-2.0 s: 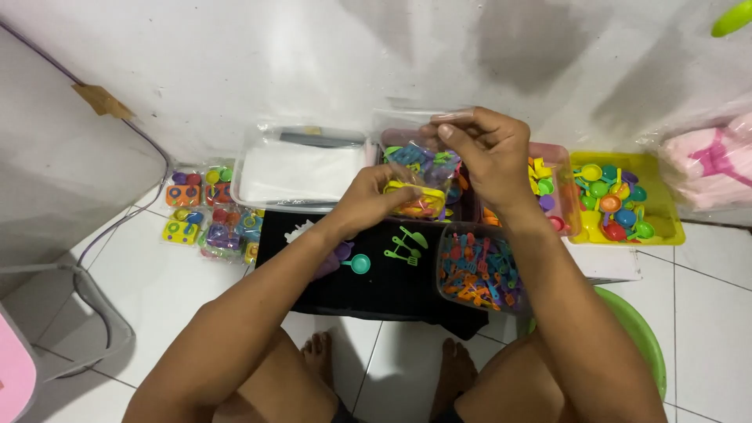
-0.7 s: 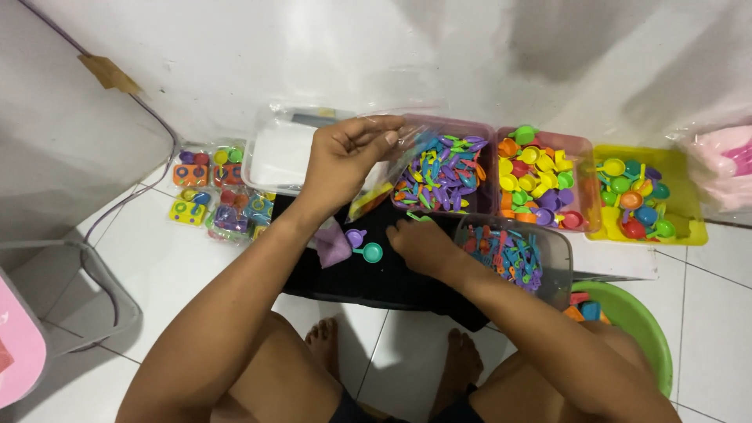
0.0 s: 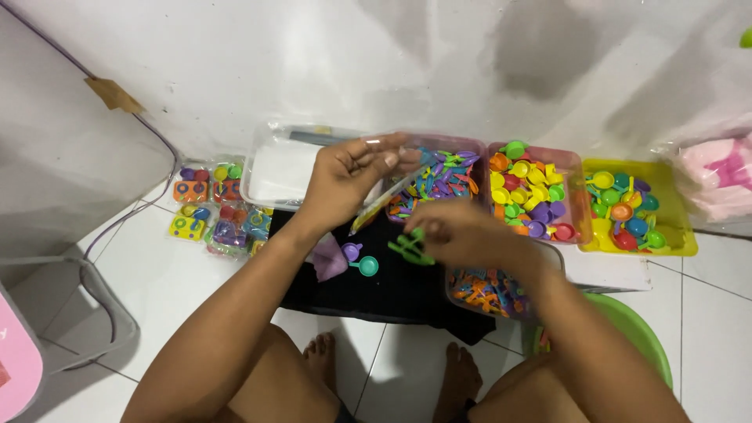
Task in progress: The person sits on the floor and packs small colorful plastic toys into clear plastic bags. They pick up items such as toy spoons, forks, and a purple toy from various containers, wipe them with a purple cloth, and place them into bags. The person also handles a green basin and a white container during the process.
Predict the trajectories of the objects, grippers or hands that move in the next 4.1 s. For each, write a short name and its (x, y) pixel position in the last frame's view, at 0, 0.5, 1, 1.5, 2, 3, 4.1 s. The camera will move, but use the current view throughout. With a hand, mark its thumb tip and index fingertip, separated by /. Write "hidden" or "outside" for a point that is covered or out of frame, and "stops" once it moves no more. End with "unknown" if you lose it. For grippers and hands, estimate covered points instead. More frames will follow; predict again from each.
clear plastic bag with yellow toy stove: (385, 188) (426, 194) (419, 209) (420, 212) (422, 210) (426, 207) (441, 194)
green toy cutlery set: (410, 248) (460, 146) (465, 150) (460, 155) (468, 143) (447, 168) (446, 171)
left hand: (393, 155)/(404, 132) (418, 177)/(432, 155) (422, 181)/(433, 163) (419, 180)/(434, 162) (425, 176)/(438, 153) (405, 153)/(428, 145) (440, 214)/(442, 193)
right hand: (436, 241)/(412, 235) (490, 155)/(502, 130) (498, 156)/(509, 133) (491, 152)/(501, 132) (500, 141)/(511, 122) (479, 173)/(481, 151) (500, 131)/(496, 135)

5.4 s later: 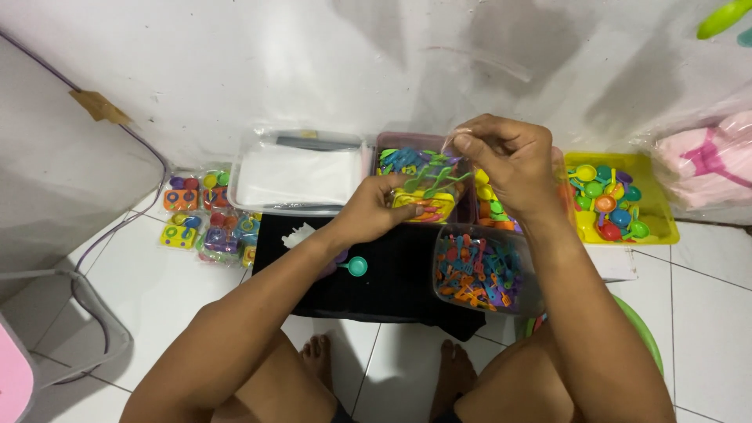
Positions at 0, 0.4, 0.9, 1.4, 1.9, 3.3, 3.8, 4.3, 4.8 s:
clear plastic bag with yellow toy stove: (430, 179) (424, 173) (429, 160) (422, 172) (429, 158) (418, 173) (371, 171) (370, 186) (399, 189)
green toy cutlery set: (432, 179) (424, 164) (424, 159) (420, 169) (422, 167) hidden hidden hidden hidden
teal toy frying pan: (356, 266) (356, 266) (356, 266) (356, 266) (356, 266) (356, 266) (356, 266) (362, 259) (500, 126)
left hand: (419, 213)/(424, 187) (418, 202)/(420, 175) (425, 197)/(415, 172) (424, 199)/(408, 182) (422, 197)/(418, 171) (447, 214)/(407, 134) (358, 145)/(371, 137) (365, 149)/(375, 143) (392, 194)/(402, 190)
right hand: (455, 140)/(456, 138) (445, 174)/(445, 165) (447, 162)/(447, 170) (439, 155)/(440, 151) (448, 155)/(449, 155) (424, 149)/(421, 141) (376, 253)/(378, 254) (373, 259)/(361, 249) (509, 129)/(522, 112)

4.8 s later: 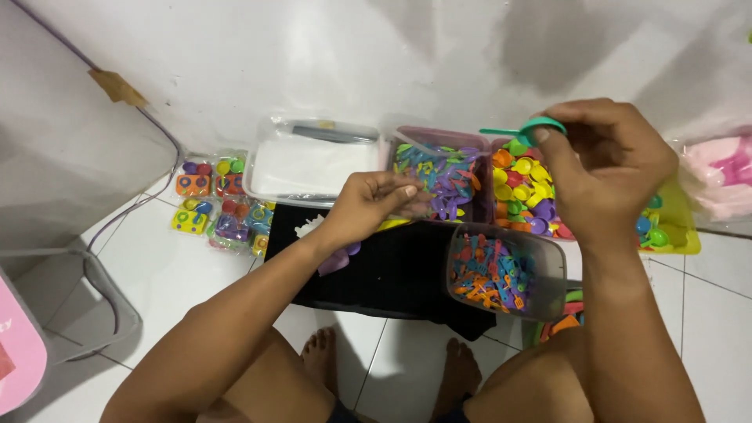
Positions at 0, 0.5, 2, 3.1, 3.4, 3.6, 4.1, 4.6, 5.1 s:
clear plastic bag with yellow toy stove: (417, 188) (434, 200) (421, 197) (422, 180) (415, 164) (415, 166) (423, 157) (417, 153) (415, 154)
teal toy frying pan: (537, 129) (488, 156) (445, 178) (421, 183) (411, 171) (411, 172) (422, 160) (423, 155) (418, 152)
left hand: (411, 193)/(420, 189) (430, 202)/(437, 203) (432, 190)/(429, 157) (427, 204)/(425, 181) (426, 186)/(420, 168) (422, 177)/(416, 164) (411, 162)/(407, 156) (400, 158)/(401, 156) (398, 161)/(393, 158)
right hand: (541, 132)/(558, 115) (489, 161)/(489, 144) (452, 173)/(457, 163) (450, 196)/(454, 164) (443, 197)/(460, 151) (443, 193)/(456, 153) (448, 181)/(454, 157) (450, 169)/(448, 155) (451, 170)/(449, 163)

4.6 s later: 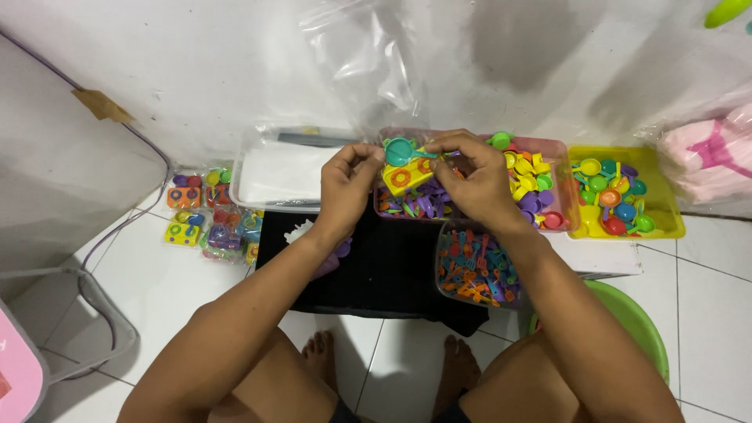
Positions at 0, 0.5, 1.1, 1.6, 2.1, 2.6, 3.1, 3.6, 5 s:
clear plastic bag with yellow toy stove: (397, 150) (396, 152) (393, 156) (398, 160) (402, 155) (402, 150) (396, 146) (396, 173) (362, 184)
teal toy frying pan: (401, 152) (396, 149) (393, 153) (398, 148) (402, 143) (398, 140) (393, 137) (406, 159) (377, 196)
left hand: (381, 157)/(382, 154) (380, 160)/(375, 157) (387, 161)/(376, 151) (381, 152)/(380, 143) (400, 165)/(386, 132) (394, 164)/(383, 129) (384, 152)/(377, 124) (390, 162)/(388, 151) (355, 146)/(364, 127)
right hand: (430, 165)/(427, 151) (431, 165)/(428, 159) (418, 174)/(426, 143) (425, 163)/(426, 146) (434, 149)/(430, 137) (440, 143)/(435, 142) (429, 164)/(429, 146) (421, 166)/(425, 139) (346, 249)/(337, 235)

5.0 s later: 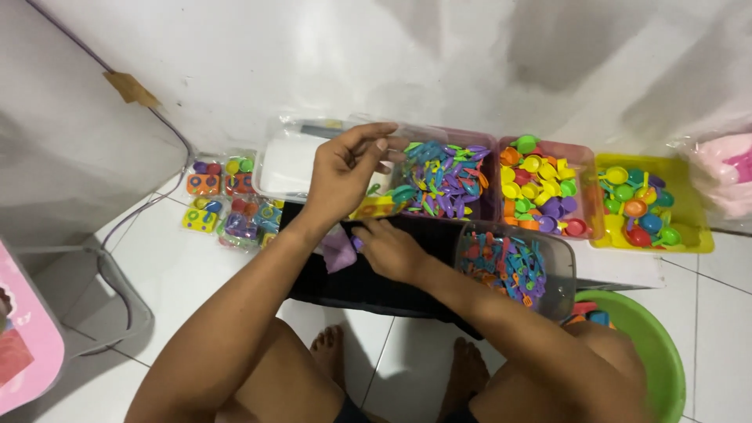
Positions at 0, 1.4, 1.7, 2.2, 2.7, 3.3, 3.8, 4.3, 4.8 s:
clear plastic bag with yellow toy stove: (388, 182) (430, 191) (429, 202) (444, 200) (430, 208) (430, 207) (434, 199) stops
teal toy frying pan: (402, 195) (427, 214) (428, 233) (437, 224) (442, 230) (444, 226) stops
small purple toy pot: (358, 243) (529, 133) (523, 127) (512, 146) (471, 168) (473, 182) (464, 172) (454, 192) (434, 211)
left hand: (382, 142)/(393, 124) (428, 176)/(432, 170) (435, 182)/(436, 174) (439, 177)/(439, 171) (437, 174)/(439, 170) (446, 184)/(444, 163) (443, 176)/(440, 156) (441, 171)/(438, 158) (441, 170)/(435, 137)
right hand: (362, 245)/(354, 231) (532, 139)/(540, 131) (522, 128)/(524, 116) (491, 145)/(485, 141) (460, 166)/(455, 154) (462, 171)/(447, 160) (470, 171)/(472, 165) (464, 164)/(465, 159) (454, 193)/(453, 182)

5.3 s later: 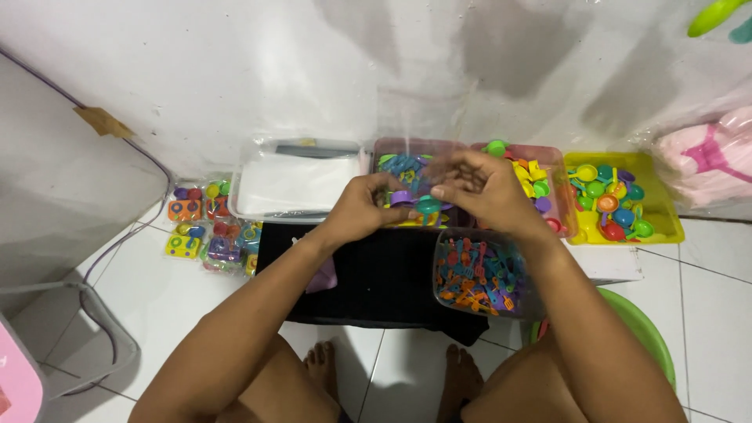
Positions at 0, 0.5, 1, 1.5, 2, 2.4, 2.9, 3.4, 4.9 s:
clear plastic bag with yellow toy stove: (415, 194) (415, 189) (419, 173) (417, 166) (415, 179) (419, 202) (417, 171) (414, 165) (146, 229)
teal toy frying pan: (428, 206) (432, 197) (434, 189) (430, 185) (429, 184) (436, 196) (431, 157) (428, 151) (152, 218)
small purple toy pot: (401, 199) (404, 197) (407, 188) (403, 183) (403, 182) (406, 194) (402, 157) (400, 151) (131, 219)
left hand: (413, 220)/(409, 198) (406, 178)/(407, 172) (392, 163)/(393, 154) (385, 161)/(381, 152) (388, 164)/(388, 156) (389, 171)/(389, 159) (407, 194)/(395, 152) (408, 191)/(391, 153) (132, 246)/(120, 240)
right hand: (428, 194)/(432, 169) (441, 175)/(449, 170) (449, 165)/(459, 157) (452, 163)/(458, 156) (448, 168)/(452, 162) (455, 165)/(457, 160) (439, 189)/(449, 144) (432, 193)/(449, 139) unknown

